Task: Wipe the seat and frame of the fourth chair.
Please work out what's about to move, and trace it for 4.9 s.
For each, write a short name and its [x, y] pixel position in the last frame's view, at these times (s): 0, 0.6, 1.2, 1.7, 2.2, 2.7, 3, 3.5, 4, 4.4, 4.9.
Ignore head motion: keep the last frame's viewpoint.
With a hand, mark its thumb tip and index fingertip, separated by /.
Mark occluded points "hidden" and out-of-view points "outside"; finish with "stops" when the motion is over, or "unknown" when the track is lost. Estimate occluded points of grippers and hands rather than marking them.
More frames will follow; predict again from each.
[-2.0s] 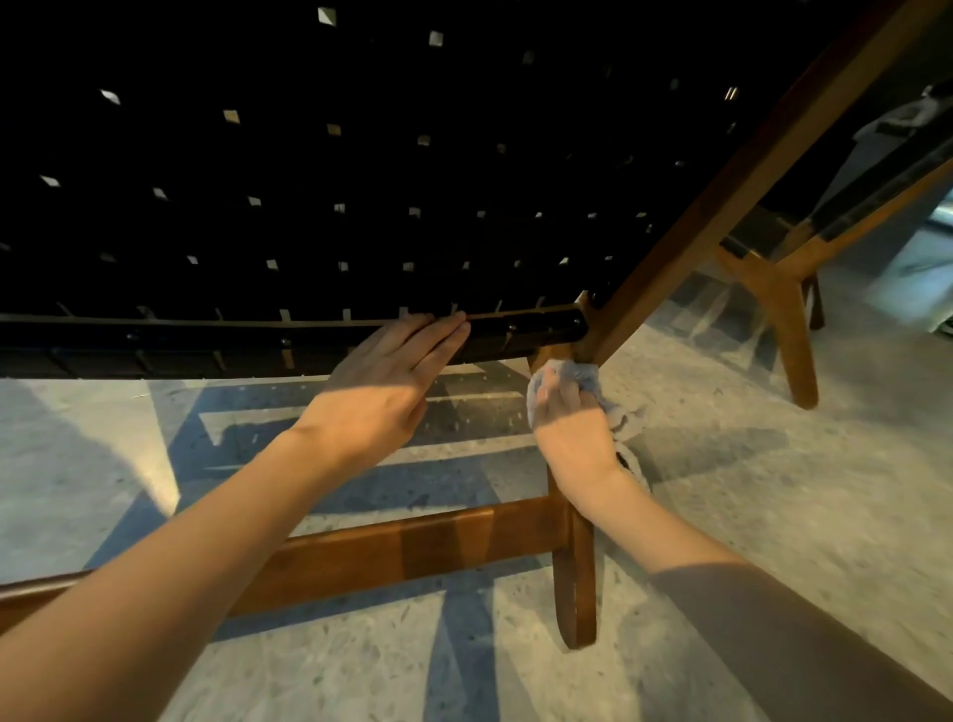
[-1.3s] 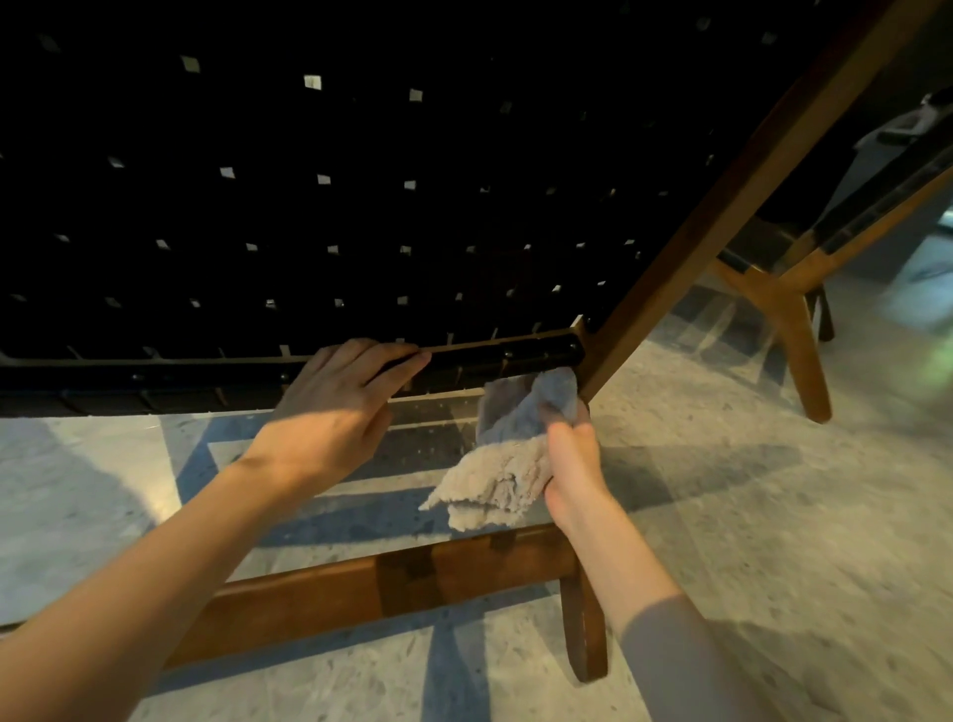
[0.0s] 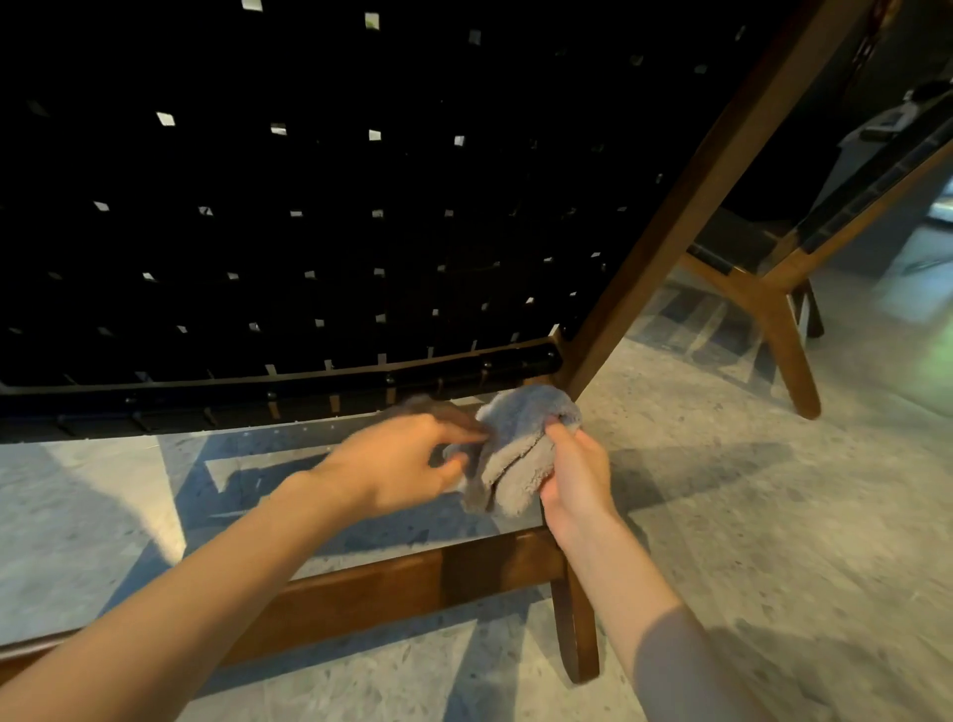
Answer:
gray cleaning cloth: [517, 447] [496, 401] [465, 410] [300, 442] [59, 478] [284, 442] [149, 459] outside outside outside outside
left hand: [469, 449]/[495, 421] [377, 426]/[417, 372] [272, 452]/[322, 387] [66, 487]/[120, 411] outside outside outside outside outside outside outside
right hand: [540, 419]/[533, 413] [526, 378]/[530, 380] [506, 400]/[504, 382] [324, 459]/[362, 426] [80, 488]/[109, 456] [313, 452]/[337, 437] [176, 468]/[221, 431] outside outside outside outside

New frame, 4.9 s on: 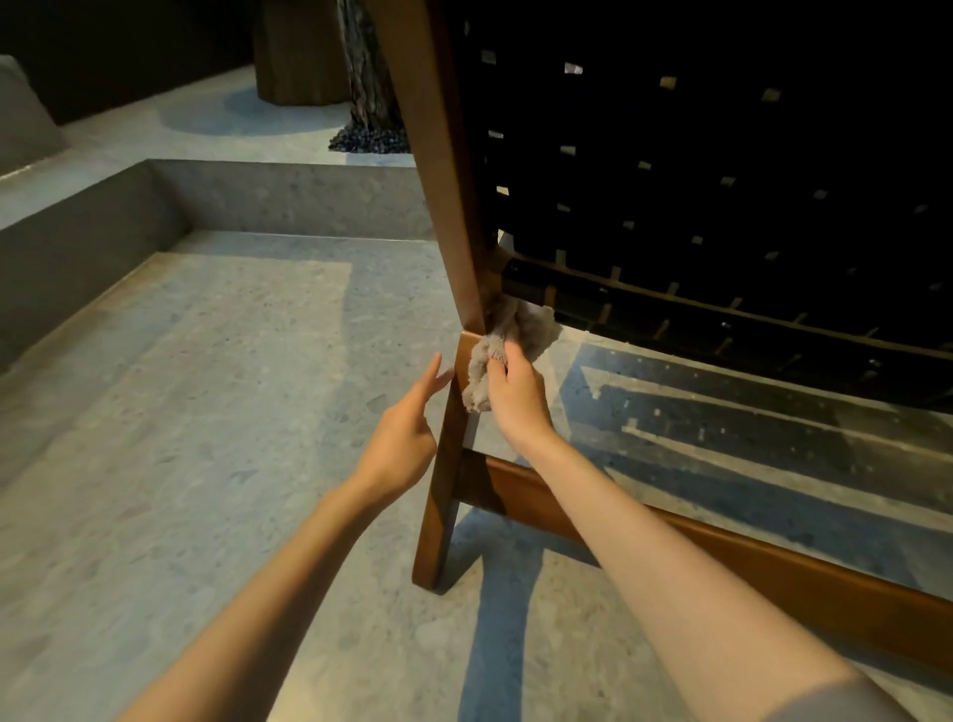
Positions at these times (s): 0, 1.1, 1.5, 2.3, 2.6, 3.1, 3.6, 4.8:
gray cleaning cloth: [503, 345] [489, 418] [485, 441] [708, 538] [948, 610] [841, 581] [824, 575] outside
left hand: [417, 432]/[439, 351] [442, 408]/[437, 376] [422, 468]/[435, 423] [626, 515]/[654, 471] [730, 548]/[761, 519] [734, 557]/[757, 524] [731, 560]/[755, 526] [752, 504]/[767, 462]
right hand: [492, 352]/[491, 333] [526, 405]/[510, 379] [451, 490]/[477, 481] [715, 553]/[711, 506] [934, 628]/[944, 574] [848, 604]/[848, 541] [830, 579]/[831, 542] outside

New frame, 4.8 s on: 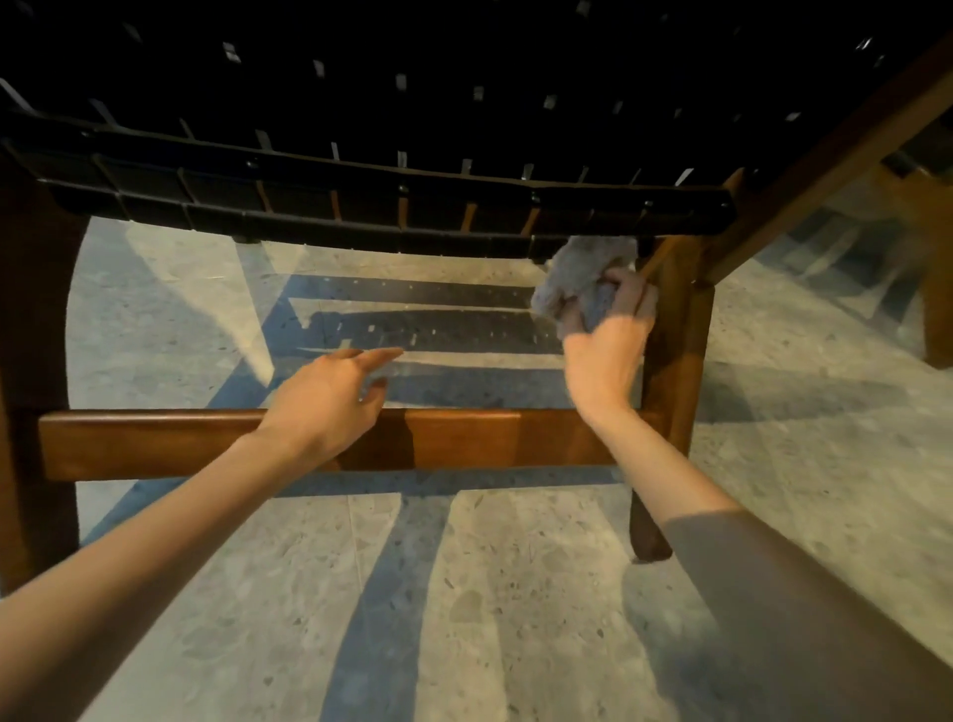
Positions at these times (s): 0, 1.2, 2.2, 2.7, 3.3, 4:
gray cleaning cloth: [584, 278] [402, 268] [147, 229] [440, 254] [601, 272] [635, 291]
left hand: [390, 375]/[402, 332] [276, 397]/[295, 357] [182, 406]/[201, 368] [378, 408]/[388, 373] [455, 403]/[463, 375] [454, 412]/[464, 380]
right hand: [572, 308]/[604, 280] [401, 268]/[418, 243] [135, 238]/[157, 230] [467, 270]/[463, 263] [618, 270]/[634, 244] [645, 323]/[641, 280]

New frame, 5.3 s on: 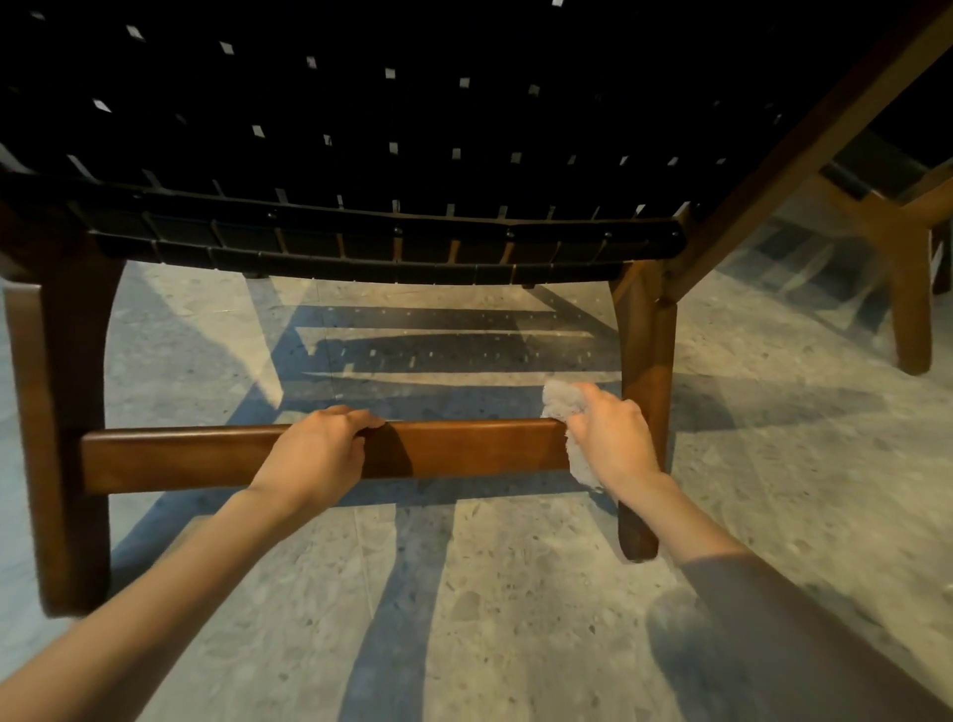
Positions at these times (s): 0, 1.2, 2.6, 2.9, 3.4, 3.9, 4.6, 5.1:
gray cleaning cloth: [570, 417] [455, 451] hidden hidden hidden hidden hidden outside
left hand: [361, 427]/[384, 406] [364, 460]/[394, 400] unknown
right hand: [574, 405]/[578, 379] [445, 457]/[447, 411] unknown

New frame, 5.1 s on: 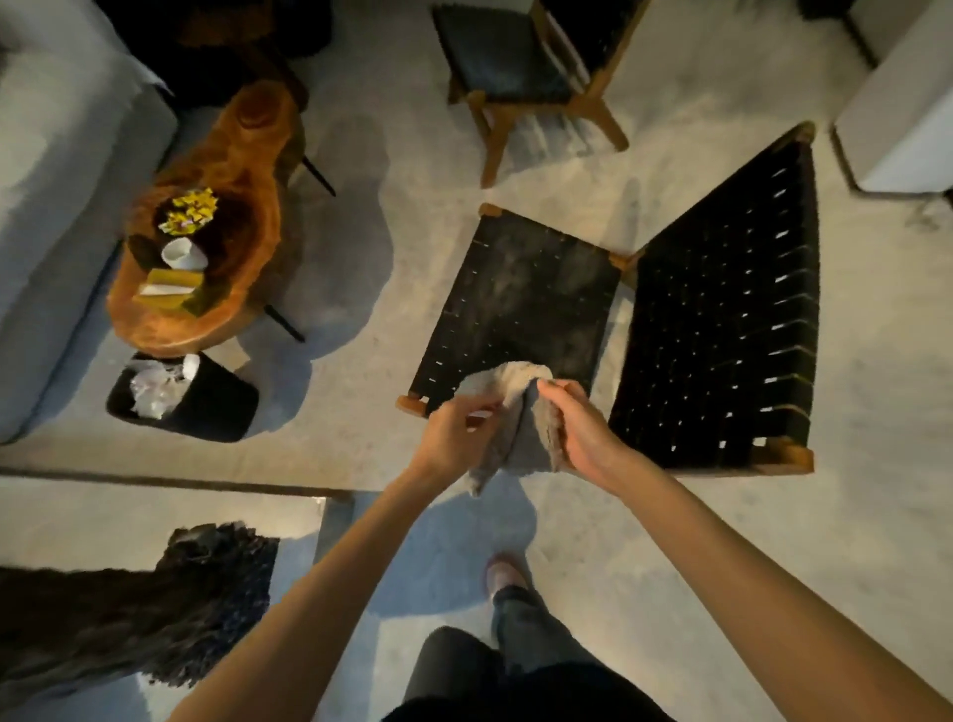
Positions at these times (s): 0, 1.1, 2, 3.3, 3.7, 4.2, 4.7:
gray cleaning cloth: [515, 420] [683, 531] [732, 472] [624, 476] [595, 477] [614, 464] [563, 468]
left hand: [497, 414]/[501, 398] [632, 461]/[654, 433] [669, 459]/[681, 449] [588, 460]/[610, 445] [564, 449]/[578, 437] [546, 439]/[558, 425] [546, 438]/[557, 424]
right hand: [533, 378]/[535, 387] [725, 531]/[723, 541] [724, 460]/[745, 452] [618, 461]/[639, 467] [584, 479]/[606, 464] [594, 478]/[603, 453] [563, 463]/[563, 449]

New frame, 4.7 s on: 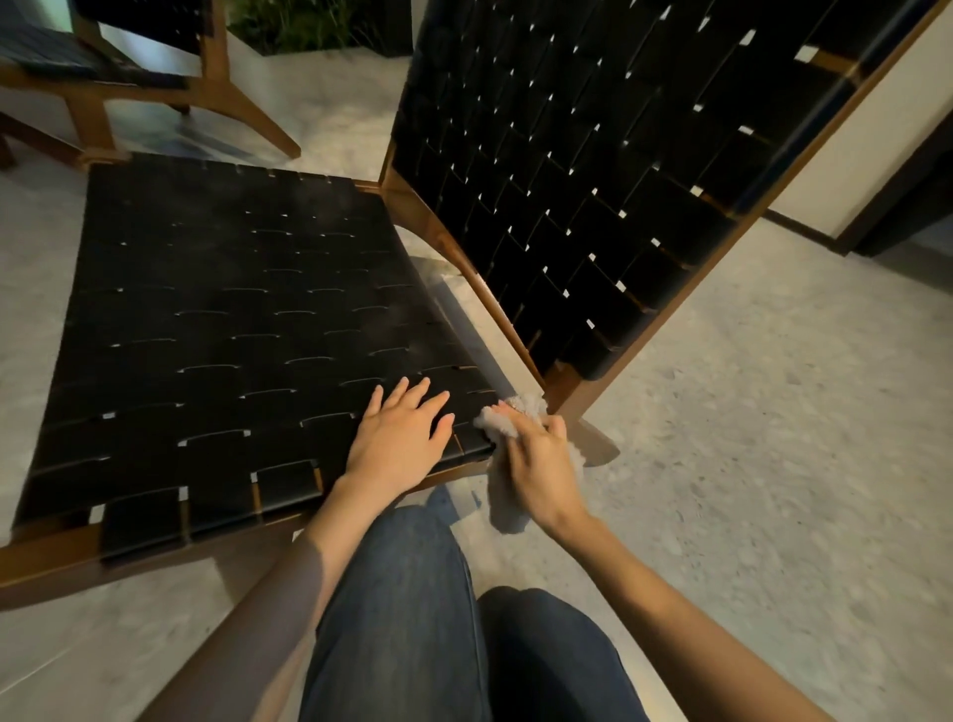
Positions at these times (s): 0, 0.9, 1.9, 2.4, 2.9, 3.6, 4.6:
gray cleaning cloth: [514, 439] [651, 431] [855, 69] [739, 219] [567, 428] [609, 481] [559, 441]
left hand: [449, 411]/[447, 384] [590, 421]/[585, 366] [709, 164]/[784, 81] [639, 276]/[679, 215] [552, 409]/[573, 356] [589, 502]/[567, 465] [561, 444]/[542, 437]
right hand: [509, 429]/[489, 409] [666, 423]/[694, 408] outside [755, 197]/[796, 173] [562, 423]/[568, 408] [598, 468]/[605, 455] [581, 427]/[571, 400]

